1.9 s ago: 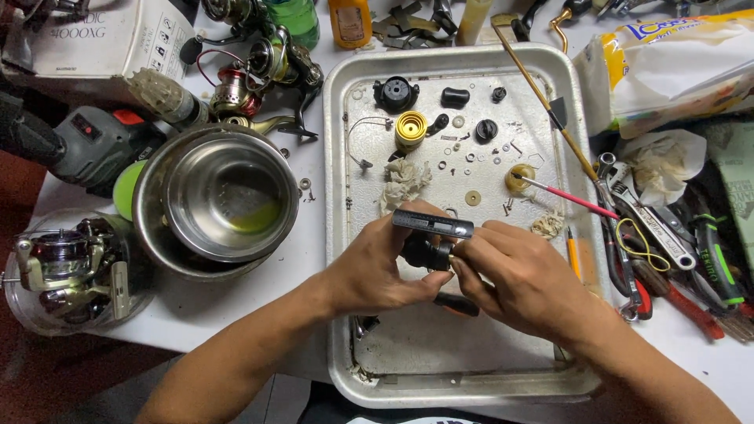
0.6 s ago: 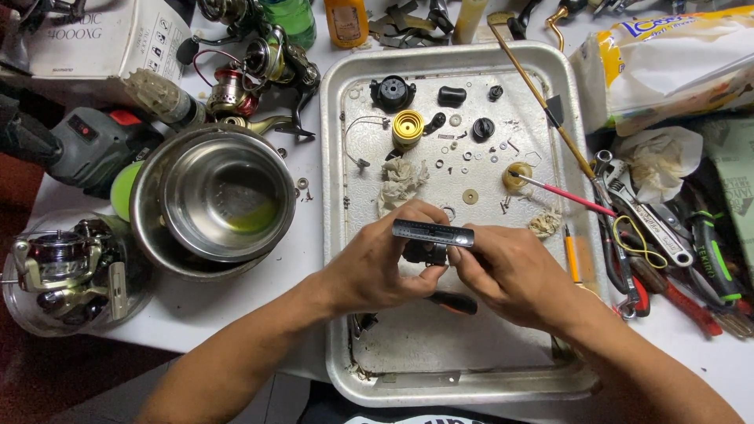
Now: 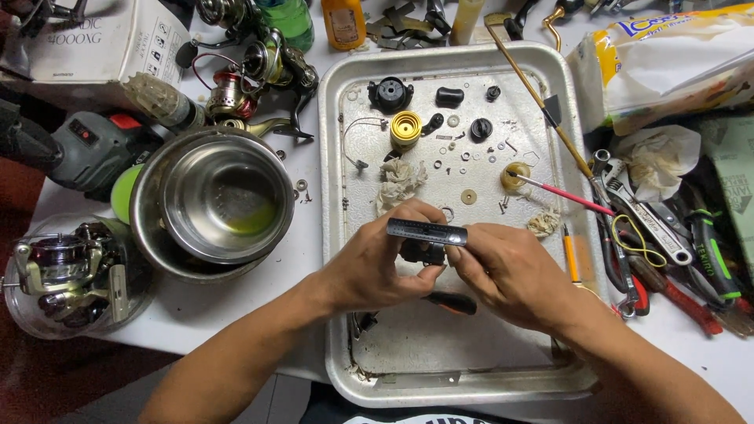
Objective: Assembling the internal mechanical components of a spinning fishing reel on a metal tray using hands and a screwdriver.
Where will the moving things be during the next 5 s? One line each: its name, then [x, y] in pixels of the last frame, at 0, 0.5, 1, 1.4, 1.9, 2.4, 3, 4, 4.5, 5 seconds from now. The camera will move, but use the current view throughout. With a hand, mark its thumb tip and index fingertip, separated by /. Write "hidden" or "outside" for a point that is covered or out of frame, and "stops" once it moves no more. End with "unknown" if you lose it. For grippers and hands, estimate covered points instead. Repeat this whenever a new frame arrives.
black spinning reel body: [423, 247] [421, 245] [421, 244] [421, 246] [419, 247] [421, 246] [421, 269] [419, 284] [418, 254] [424, 249]
left hand: [439, 263]/[428, 241] [441, 260]/[428, 237] [438, 262]/[425, 241] [441, 260]/[427, 241] [440, 261]/[429, 240] [440, 270]/[418, 246] [421, 296]/[413, 251] [414, 309]/[418, 263] [406, 270]/[421, 227] [429, 275]/[406, 246]
right hand: [455, 243]/[461, 264] [448, 254]/[465, 261] [449, 252]/[459, 253] [449, 251]/[462, 261] [447, 255]/[457, 260] [447, 257]/[452, 260] [438, 298]/[435, 258] [438, 315]/[430, 275] [424, 281]/[430, 227] [430, 282]/[456, 228]

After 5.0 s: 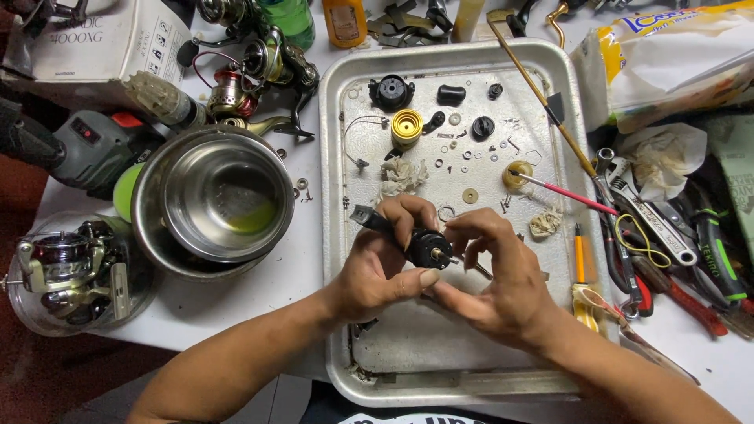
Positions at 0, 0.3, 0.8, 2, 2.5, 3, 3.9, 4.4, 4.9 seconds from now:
black spinning reel body: [424, 247] [426, 249] [448, 243] [443, 241] [443, 248] [443, 248] [441, 236] [433, 244] [438, 256]
left hand: [429, 274]/[405, 244] [435, 277]/[402, 252] [448, 298]/[452, 246] [453, 257]/[456, 205] [452, 261]/[468, 223] [451, 267]/[461, 213] [435, 238]/[445, 212] [406, 225]/[431, 212] [411, 250]/[436, 234]
right hand: [430, 280]/[457, 227] [457, 264]/[436, 225] [486, 231]/[451, 217] [464, 234]/[445, 221] [462, 241]/[456, 211] [472, 250]/[454, 202] [457, 246]/[447, 202] [445, 265]/[458, 230] [443, 279]/[460, 237]

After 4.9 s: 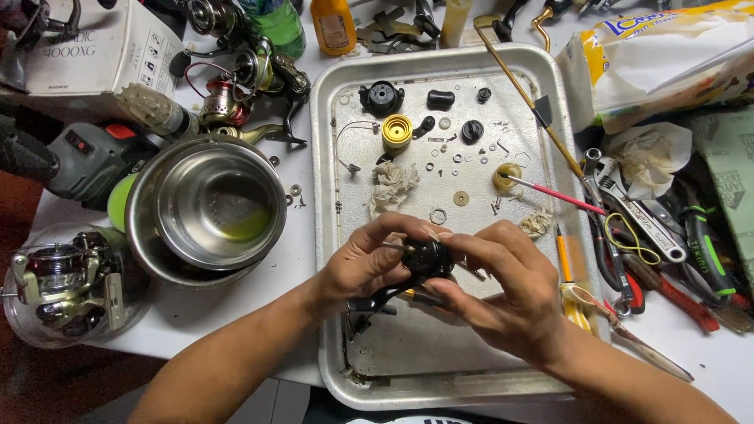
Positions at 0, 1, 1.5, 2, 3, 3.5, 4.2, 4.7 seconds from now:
black spinning reel body: [426, 259] [424, 260] [424, 249] [429, 245] [451, 242] [449, 243] [451, 245] [452, 254]
left hand: [400, 254]/[424, 237] [403, 253]/[429, 227] [413, 232]/[427, 213] [409, 225]/[420, 215] [418, 264]/[422, 222] [420, 265]/[414, 233] [421, 273]/[420, 245] [416, 283]/[415, 267]
right hand: [432, 282]/[448, 240] [440, 274]/[447, 248] [443, 248]/[446, 236] [452, 234]/[444, 224] [443, 269]/[459, 231] [444, 271]/[463, 225] [451, 256]/[459, 217] [465, 269]/[468, 228]

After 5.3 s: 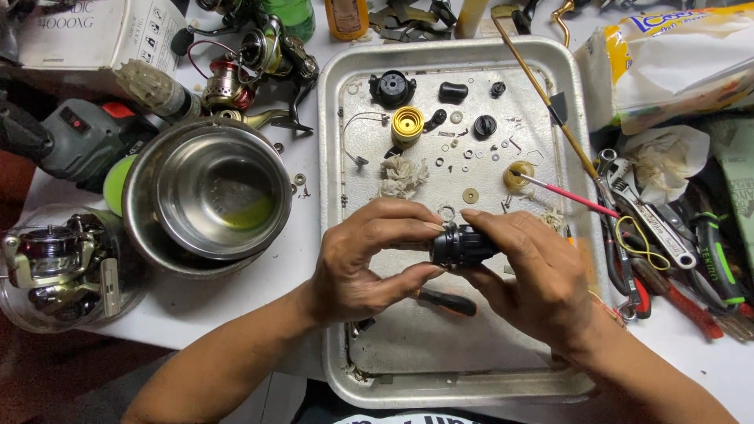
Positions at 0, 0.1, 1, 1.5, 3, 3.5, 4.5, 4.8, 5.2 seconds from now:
black spinning reel body: [463, 246] [463, 245] [465, 242] [469, 245] [471, 262] [468, 258] [460, 251] [463, 243] [447, 233]
left hand: [438, 271]/[431, 229] [437, 269]/[432, 229] [433, 262]/[433, 218] [432, 260]/[433, 220] [433, 272]/[434, 232] [431, 277]/[433, 237] [436, 275]/[438, 228] [440, 269]/[439, 221] [437, 254]/[428, 208]
right hand: [461, 269]/[470, 215] [457, 271]/[471, 217] [456, 269]/[469, 221] [452, 273]/[473, 224] [452, 294]/[485, 238] [453, 286]/[474, 231] [447, 281]/[462, 228] [450, 273]/[463, 220] [452, 266]/[468, 222]

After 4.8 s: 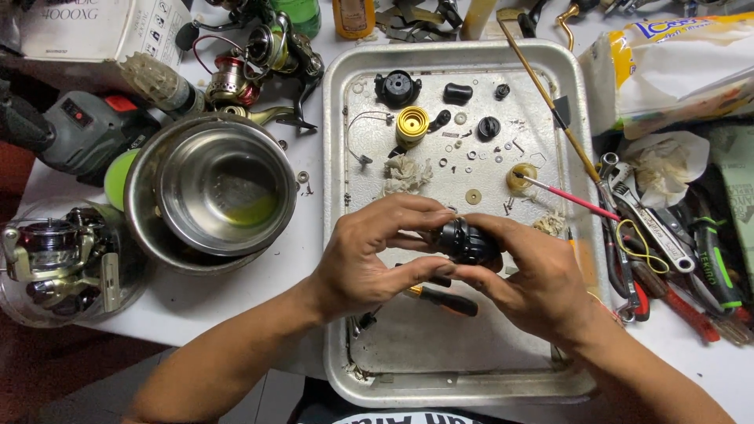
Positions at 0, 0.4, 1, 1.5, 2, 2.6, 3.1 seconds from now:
black spinning reel body: [469, 243] [454, 232] [459, 228] stops
left hand: [447, 268]/[447, 220] [444, 253]/[436, 207] [441, 246]/[439, 210] [443, 252]/[438, 222] [442, 251]/[439, 225] [446, 249]/[441, 219] [451, 251]/[448, 225]
right hand: [454, 272]/[469, 220] [457, 265]/[474, 222] [464, 258]/[476, 228] [467, 259]/[477, 236] [463, 257]/[477, 237] [467, 252]/[473, 227] [466, 251]/[477, 234]

